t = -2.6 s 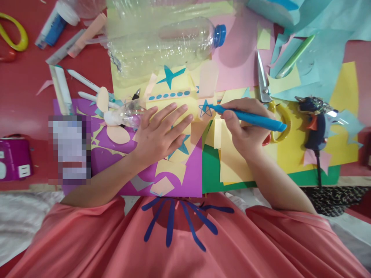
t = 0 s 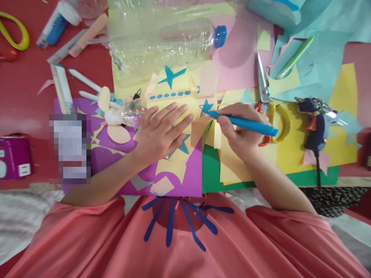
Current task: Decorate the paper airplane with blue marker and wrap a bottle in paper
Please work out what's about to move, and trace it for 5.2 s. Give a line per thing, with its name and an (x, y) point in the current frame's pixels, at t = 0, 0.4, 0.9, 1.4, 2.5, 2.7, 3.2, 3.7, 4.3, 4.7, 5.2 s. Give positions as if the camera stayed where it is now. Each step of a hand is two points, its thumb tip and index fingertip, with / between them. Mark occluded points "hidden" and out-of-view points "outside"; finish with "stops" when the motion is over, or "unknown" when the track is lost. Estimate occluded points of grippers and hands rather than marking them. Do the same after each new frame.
blue marker: (241, 122) (241, 123) (244, 122) (244, 123) (245, 124) (243, 122) (249, 121) (249, 121) stops
right hand: (217, 116)/(212, 120) (217, 117)/(213, 121) (220, 116)/(213, 119) (218, 117)/(212, 121) (218, 118)/(212, 120) (219, 116)/(213, 118) (223, 114)/(218, 119) (223, 114)/(217, 118) (223, 114)/(218, 122) (224, 113)/(219, 121) (224, 114)/(221, 122)

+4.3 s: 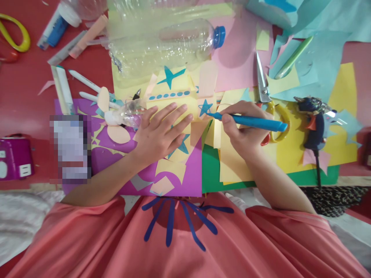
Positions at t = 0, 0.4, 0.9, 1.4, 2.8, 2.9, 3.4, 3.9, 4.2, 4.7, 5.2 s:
blue marker: (248, 120) (248, 120) (250, 120) (249, 120) (250, 120) (250, 120) (250, 120) (240, 120) (238, 120) (240, 119) (242, 118)
right hand: (221, 114)/(216, 122) (222, 113)/(218, 121) (223, 114)/(220, 121) (224, 113)/(219, 120) (223, 114)/(220, 122) (223, 115)/(220, 122) (224, 113)/(222, 121) (215, 116)/(210, 114) (214, 115)/(208, 114) (215, 115)/(210, 114) (216, 114)/(211, 111)

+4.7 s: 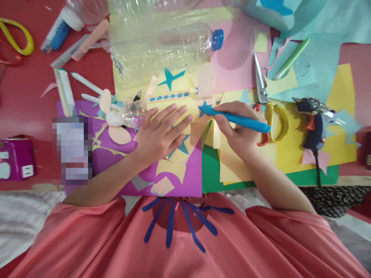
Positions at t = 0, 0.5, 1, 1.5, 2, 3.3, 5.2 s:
blue marker: (238, 120) (239, 118) (242, 119) (251, 115) (252, 116) (254, 105) (264, 90)
yellow paper and bottle airplane: (169, 108) (170, 108) (170, 108) (170, 108) (170, 109) (169, 109) (189, 104)
left hand: (179, 136)/(194, 117) (180, 135)/(195, 118) (182, 135)/(196, 119) (180, 136)/(194, 117) (180, 136)/(194, 118) (180, 136)/(194, 119) (118, 114)/(110, 77)
right hand: (214, 116)/(209, 115) (215, 115)/(210, 112) (217, 114)/(214, 114) (228, 109)/(222, 112) (230, 109)/(223, 112) (238, 106)/(235, 91) (236, 101)/(245, 77)

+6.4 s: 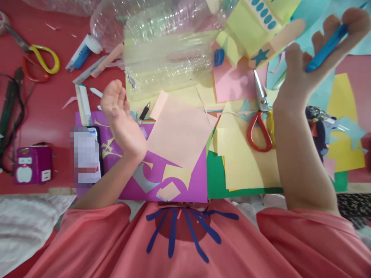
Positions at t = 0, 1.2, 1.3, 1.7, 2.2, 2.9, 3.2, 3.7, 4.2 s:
blue marker: (326, 49) (216, 122) (215, 124) (210, 130) (204, 137) (131, 126) (134, 123) (124, 121) (124, 121)
clear marker cap: hidden (172, 123) (179, 123) (184, 130) (182, 139) hidden hidden hidden hidden
small peach paper sheet: (180, 131) (180, 131) (180, 131) (180, 131) (180, 131) (175, 139) (178, 155) stops
pale yellow paper sheet: (168, 86) (168, 86) (168, 86) (168, 86) (168, 86) (168, 86) (168, 86) (170, 94) (170, 88)
left hand: (109, 103)/(120, 78) (174, 122)/(170, 120) (181, 120)/(172, 120) (187, 129)/(177, 128) (189, 138)/(192, 138) (124, 136)/(127, 129) (130, 134)/(131, 118) (176, 128)/(177, 114) (150, 116)/(145, 99)
right hand: (289, 56)/(339, 11) (216, 122)/(212, 119) (215, 125)/(212, 121) (209, 132)/(203, 128) (203, 139)/(195, 137) (199, 143)/(194, 128) (202, 153)/(192, 145) (208, 118)/(200, 113) (207, 108)/(201, 95)

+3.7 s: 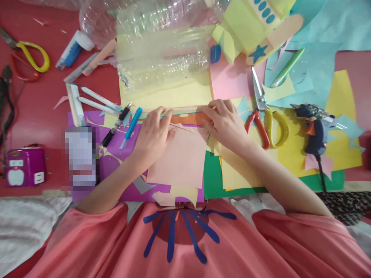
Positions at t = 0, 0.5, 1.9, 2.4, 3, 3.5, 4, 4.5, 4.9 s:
large peach paper sheet: (184, 110) (184, 110) (181, 104) (189, 98) (170, 124) (199, 147) (214, 143) (188, 111) (190, 112)
pale yellow paper sheet: (165, 93) (165, 86) (166, 77) (168, 81) (170, 86) (162, 47) stops
clear bottle with blue cap: (169, 67) (169, 67) (169, 67) (168, 63) (166, 58) (173, 60) stops
left hand: (172, 128)/(173, 113) (145, 116)/(139, 98) (166, 98)/(171, 99) (170, 99)/(172, 99) (152, 149)/(163, 147) (177, 182)/(187, 181) (187, 184)/(196, 170) (174, 138)/(176, 112) (175, 135)/(177, 107)
right hand: (205, 118)/(197, 112) (204, 107)/(198, 94) (185, 92)/(175, 90) unknown

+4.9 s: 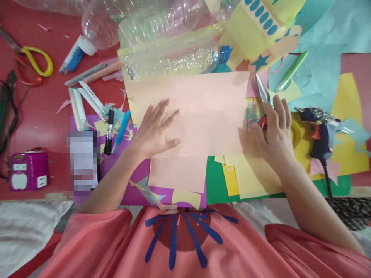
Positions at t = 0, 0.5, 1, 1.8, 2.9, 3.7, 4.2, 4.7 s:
large peach paper sheet: (192, 116) (190, 118) (190, 125) (192, 120) (193, 119) stops
left hand: (177, 138)/(180, 111) (171, 132)/(176, 118) (171, 163)/(180, 150) (165, 135)/(170, 121) (182, 143)/(185, 126) (181, 141)/(185, 125) stops
right hand: (249, 128)/(256, 102) (207, 160)/(199, 138) (218, 158)/(210, 152) (205, 147)/(197, 138) (205, 140)/(201, 128) (205, 140)/(201, 128) (205, 140)/(202, 128) (195, 156)/(191, 143)

